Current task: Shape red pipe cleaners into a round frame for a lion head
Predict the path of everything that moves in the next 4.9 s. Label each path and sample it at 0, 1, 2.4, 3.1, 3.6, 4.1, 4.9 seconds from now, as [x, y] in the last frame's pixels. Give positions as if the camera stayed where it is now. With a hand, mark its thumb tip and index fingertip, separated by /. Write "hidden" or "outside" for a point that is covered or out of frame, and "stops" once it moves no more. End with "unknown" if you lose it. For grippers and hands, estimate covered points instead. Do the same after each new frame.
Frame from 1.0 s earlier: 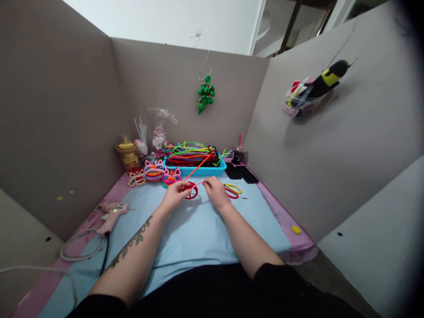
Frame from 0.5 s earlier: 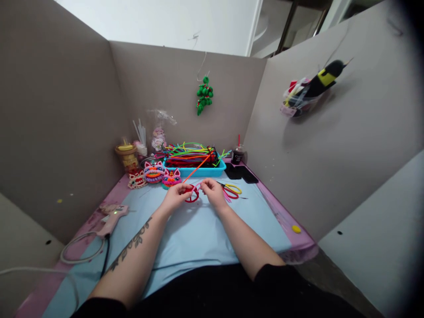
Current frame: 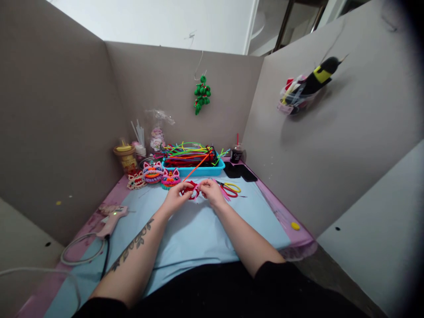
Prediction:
pink pipe cleaner: [198, 185] [187, 189] [194, 199] [199, 188] [204, 179] stops
left hand: [193, 192]/[194, 188] [187, 186]/[184, 182] [193, 191]/[191, 186] [194, 191]/[192, 187] [193, 191]/[191, 187] [194, 191]/[191, 183] [188, 185]/[184, 182]
right hand: [198, 186]/[200, 187] [188, 197]/[185, 198] [195, 187]/[194, 189] [196, 187]/[195, 190] [195, 186]/[196, 189] [196, 185]/[197, 187] [198, 183]/[198, 186]

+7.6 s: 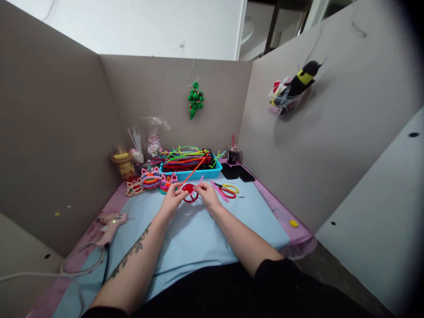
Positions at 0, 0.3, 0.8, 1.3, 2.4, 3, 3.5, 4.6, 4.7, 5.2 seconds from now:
pink pipe cleaner: [199, 182] [198, 187] [201, 183] [201, 185] [198, 187] [197, 186] [196, 184] [196, 189] [196, 190] [194, 194]
right hand: [195, 186]/[197, 190] [190, 192]/[191, 189] [191, 191]/[195, 187] [191, 190]/[193, 188] [192, 190]/[194, 191] [191, 190]/[192, 193] [200, 184]/[200, 185] [200, 189]/[197, 190] [200, 189]/[197, 190] [194, 195]/[195, 195]

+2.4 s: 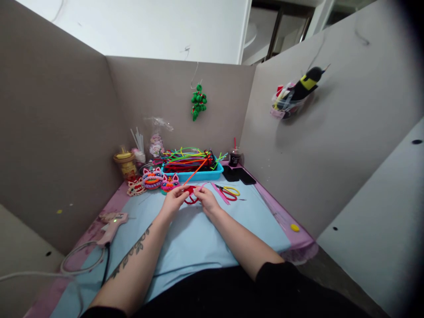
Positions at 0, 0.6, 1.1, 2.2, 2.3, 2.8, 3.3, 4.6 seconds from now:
pink pipe cleaner: [200, 188] [199, 187] [197, 185] [198, 190] [198, 191] [196, 195] [196, 194] [191, 191]
right hand: [194, 191]/[196, 192] [192, 191]/[193, 194] [202, 185]/[201, 186] [201, 190]/[198, 192] [202, 190]/[199, 191] [195, 196]/[196, 196] stops

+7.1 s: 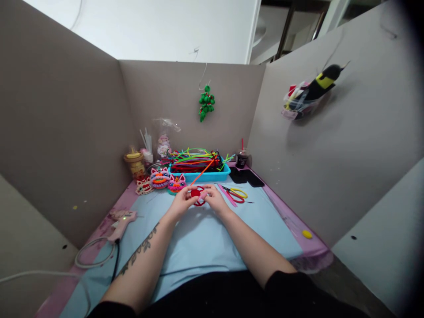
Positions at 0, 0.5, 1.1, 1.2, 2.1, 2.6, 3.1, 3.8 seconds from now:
red pipe cleaner round frame: [198, 196] [196, 195] [199, 197] [199, 198] [201, 188] [196, 186] [198, 191] [196, 197]
pink pipe cleaner: [203, 194] [201, 190] [202, 191] [201, 191] [191, 187] [189, 185] [192, 190] [200, 191]
left hand: [201, 197]/[198, 189] [197, 192]/[196, 187] [201, 199]/[200, 192] [201, 198]/[200, 191] [194, 189]/[191, 184] [194, 190]/[189, 181] [196, 192]/[190, 182] [198, 192]/[193, 184]

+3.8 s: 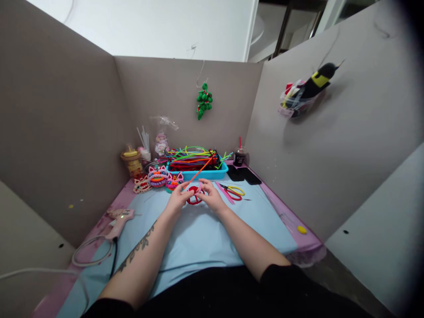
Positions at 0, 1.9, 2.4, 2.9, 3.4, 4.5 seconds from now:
right hand: [197, 194]/[197, 192] [202, 186]/[201, 190] [203, 189]/[201, 188] [202, 190]/[201, 190] [197, 195]/[197, 193] [198, 193]/[196, 195]

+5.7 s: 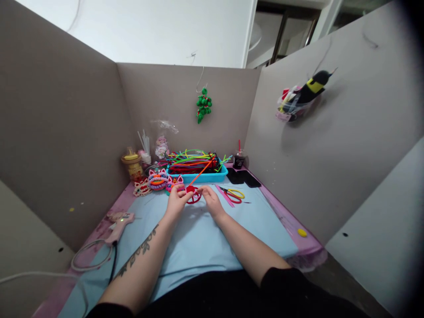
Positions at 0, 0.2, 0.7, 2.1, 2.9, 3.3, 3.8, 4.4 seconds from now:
red pipe cleaner round frame: [193, 194] [194, 196] [196, 198] [196, 195] [195, 192] [195, 192] [198, 195] [200, 189]
right hand: [203, 189]/[198, 192] [200, 192]/[200, 194] [199, 195]/[198, 198] [200, 190]/[201, 194] [197, 196]/[198, 196] [199, 193]/[200, 195] [201, 191]/[201, 190] [203, 188]/[203, 191]

